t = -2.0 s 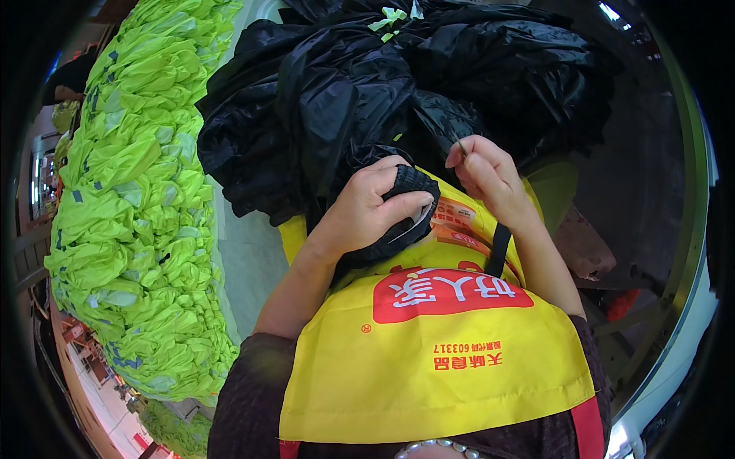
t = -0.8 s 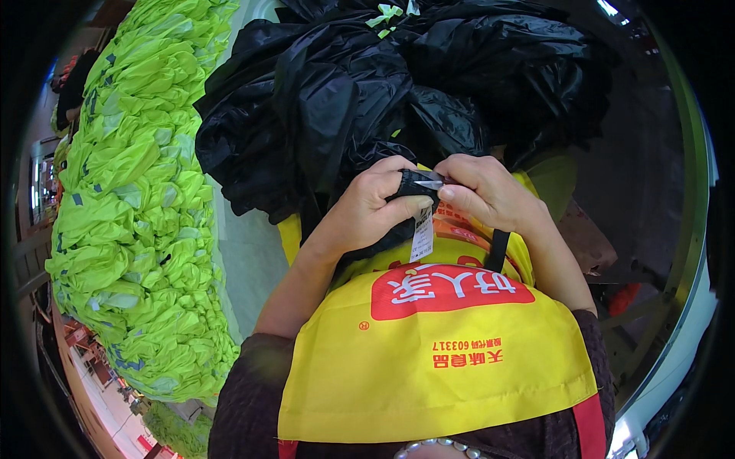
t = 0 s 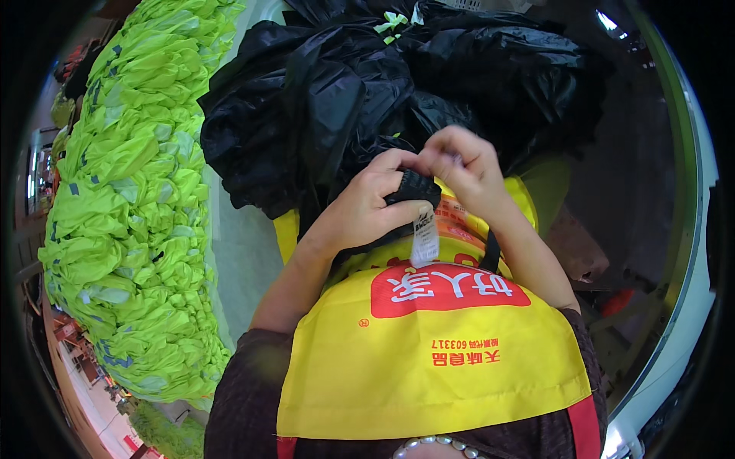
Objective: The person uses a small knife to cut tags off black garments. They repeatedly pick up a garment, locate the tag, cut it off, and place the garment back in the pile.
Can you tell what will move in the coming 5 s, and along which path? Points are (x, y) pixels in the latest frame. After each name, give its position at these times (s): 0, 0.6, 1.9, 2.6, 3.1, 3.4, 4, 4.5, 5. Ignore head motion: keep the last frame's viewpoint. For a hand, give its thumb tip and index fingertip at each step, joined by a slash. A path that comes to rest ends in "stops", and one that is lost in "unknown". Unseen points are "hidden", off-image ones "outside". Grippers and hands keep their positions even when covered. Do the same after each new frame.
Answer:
small metal thread snips: (455, 158) (354, 139) (504, 82) hidden hidden hidden hidden hidden (560, 136)
black elastic-waist pants: (388, 195) (218, 295) (255, 164) (296, 139) (299, 127) (291, 114) stops
black elastic-waist pants: hidden hidden hidden (445, 120) (447, 112) (459, 117) (423, 139) (404, 154) (447, 123)
left hand: (418, 214)/(423, 197) (258, 234)/(266, 214) (194, 152)/(210, 128) (175, 189)/(181, 190) (289, 151)/(300, 135) (441, 161)/(428, 143) (388, 96)/(424, 104) (365, 126)/(402, 137) (449, 238)/(431, 164)
right hand: (430, 156)/(429, 153) (340, 172)/(345, 141) (479, 95)/(480, 97) (452, 155)/(454, 154) (467, 136)/(477, 128) (436, 81)/(457, 73) (516, 124)/(507, 115) (464, 139)/(467, 146) (526, 133)/(527, 146)

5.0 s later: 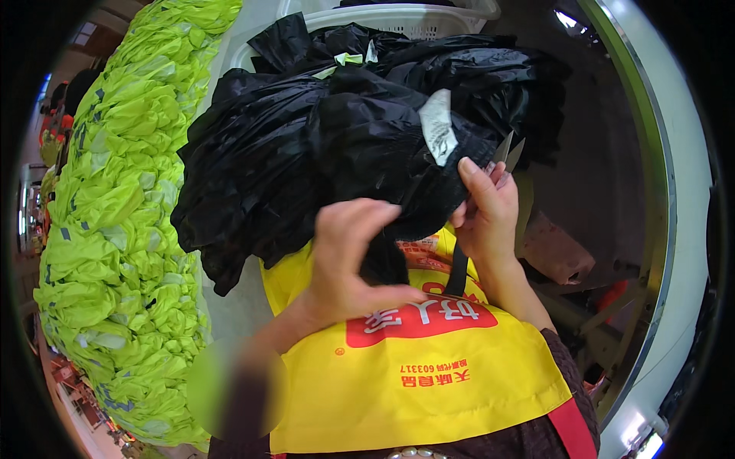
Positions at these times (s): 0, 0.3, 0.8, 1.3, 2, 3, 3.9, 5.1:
small metal thread snips: (501, 157) (534, 187) (337, 163) (389, 135) (444, 127) hidden (439, 190) (438, 203)
black elastic-waist pants: (390, 166) (391, 167) (330, 202) (338, 191) (380, 186) (388, 199) (402, 195) (407, 190)
left hand: (405, 273)/(378, 208) (345, 212)/(360, 201) (293, 191)/(300, 180) (342, 220)/(309, 202) (382, 217)/(359, 178) (412, 197)/(411, 183) (419, 201)/(414, 189) (400, 213)/(404, 204)
right hand: (465, 162)/(469, 173) (481, 187)/(491, 179) (313, 215)/(307, 162) (351, 162)/(349, 157) (408, 147)/(416, 148) (394, 160)/(382, 162) (408, 172)/(407, 163) (444, 211)/(432, 205)

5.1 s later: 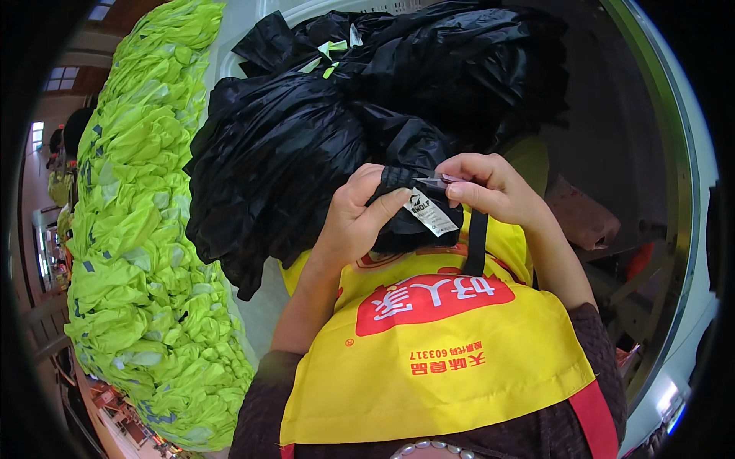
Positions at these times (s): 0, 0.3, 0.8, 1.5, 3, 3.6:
small metal thread snips: (442, 181) (436, 182) (436, 187) (447, 155) (440, 131) (374, 160)
black elastic-waist pants: (408, 172) (409, 173) (412, 178) (411, 187) (414, 191) (385, 201)
left hand: (404, 197)/(406, 187) (408, 201)/(414, 188) (413, 210)/(418, 198) (412, 218)/(415, 207) (403, 230)/(406, 217) (370, 237)/(374, 222)
right hand: (449, 190)/(437, 184) (442, 191)/(434, 188) (444, 197)/(435, 194) (425, 186)/(413, 170) (450, 137)/(449, 167) (379, 214)/(367, 181)

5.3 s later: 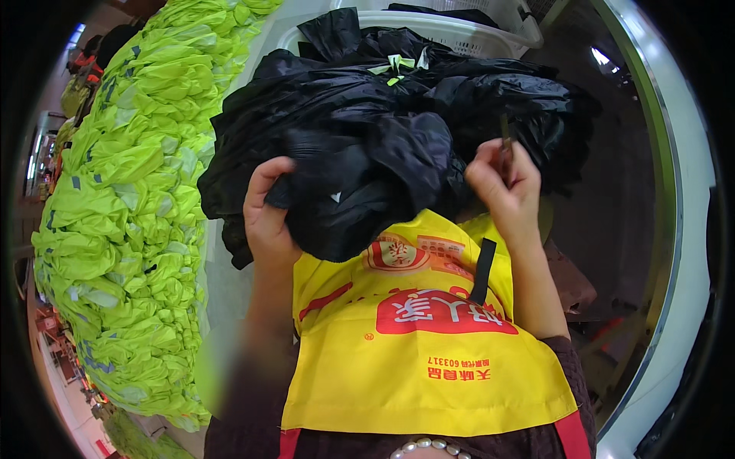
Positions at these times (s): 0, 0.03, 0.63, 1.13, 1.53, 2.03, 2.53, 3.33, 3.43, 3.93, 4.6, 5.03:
small metal thread snips: (506, 140) (491, 146) (421, 232) (528, 250) (525, 258) (574, 263) (433, 118) (438, 183) (442, 178) (419, 161) (432, 157) (428, 163)
black elastic-waist pants: (362, 184) (360, 181) (377, 207) (397, 217) (421, 216) (446, 200) (322, 190) (361, 214) (358, 210) (358, 213) (373, 210) (362, 201)
left hand: (304, 189)/(304, 159) (289, 191)/(285, 159) (332, 242)/(322, 242) (291, 249)/(298, 236) (354, 263)/(352, 221) (475, 286)/(479, 226) (291, 244)/(280, 213) (323, 236)/(323, 216) (308, 222)/(314, 215) (319, 199)/(307, 180) (377, 164)/(379, 171) (354, 270)/(340, 211)
right hand: (449, 181)/(465, 168) (447, 190)/(468, 174) (421, 241)/(417, 226) (519, 242)/(517, 236) (517, 245)/(512, 240) (535, 251)/(535, 248) (420, 136)/(409, 128) (428, 193)/(421, 196) (431, 185)/(423, 187) (400, 174)/(407, 173) (409, 168)/(417, 172) (415, 172)/(423, 182)

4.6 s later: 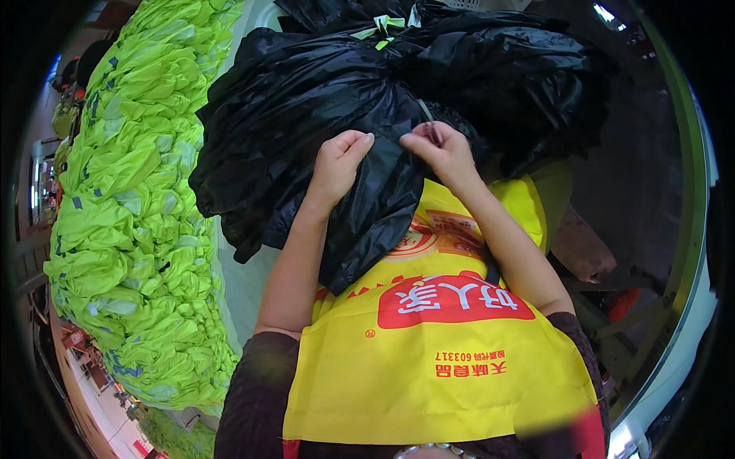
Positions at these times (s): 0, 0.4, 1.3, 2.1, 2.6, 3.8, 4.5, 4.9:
small metal thread snips: (432, 125) (429, 132) (481, 121) (497, 75) (530, 125) (449, 113) (493, 174) (485, 198)
black elastic-waist pants: (367, 195) (355, 187) (309, 145) (293, 146) stops
black elastic-waist pants: hidden hidden (443, 121) (371, 144) (437, 149) (383, 146) (413, 184) (408, 194)
left hand: (369, 139)/(374, 146) (357, 257)/(335, 196) (244, 115)/(243, 104) (317, 112)/(340, 95) (406, 143)/(372, 84) (321, 113)/(347, 98) (422, 184)/(432, 182) (400, 214)/(419, 185)
right hand: (407, 140)/(417, 143) (415, 144)/(424, 154) (466, 132)/(471, 132) (473, 93)/(469, 91) (488, 135)/(505, 121) (426, 150)/(425, 118) (456, 189)/(457, 155) (442, 205)/(430, 177)

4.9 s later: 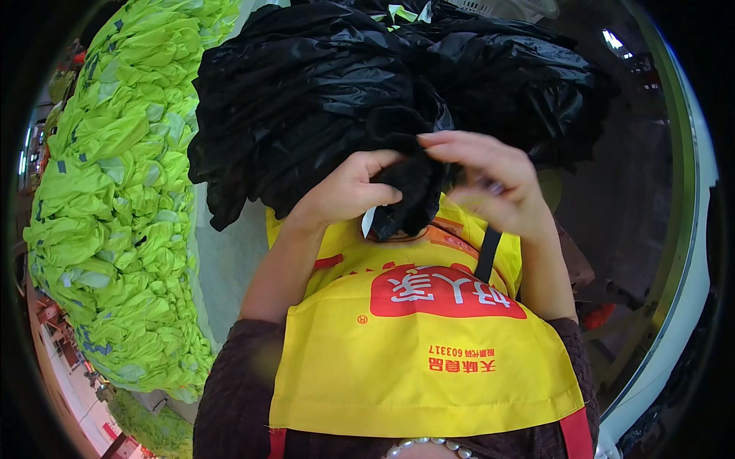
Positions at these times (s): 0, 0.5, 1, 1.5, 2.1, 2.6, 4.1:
small metal thread snips: (491, 186) (477, 136) (489, 145) (482, 123) (487, 113) (489, 121) (474, 133)
black elastic-waist pants: (408, 178) (433, 181) (422, 182) (429, 172) (429, 172) (433, 172) (445, 165)
left hand: (398, 198)/(419, 171) (407, 187)/(416, 167) (403, 173)/(417, 177) (428, 215)/(429, 205) (413, 222)/(419, 196) (432, 204)/(434, 194) (452, 162)/(450, 152)
right hand: (447, 189)/(439, 159) (453, 142)/(467, 147) (464, 145)/(473, 156) (457, 126)/(462, 140) (463, 116)/(467, 133) (462, 124)/(467, 139) (440, 148)/(433, 126)

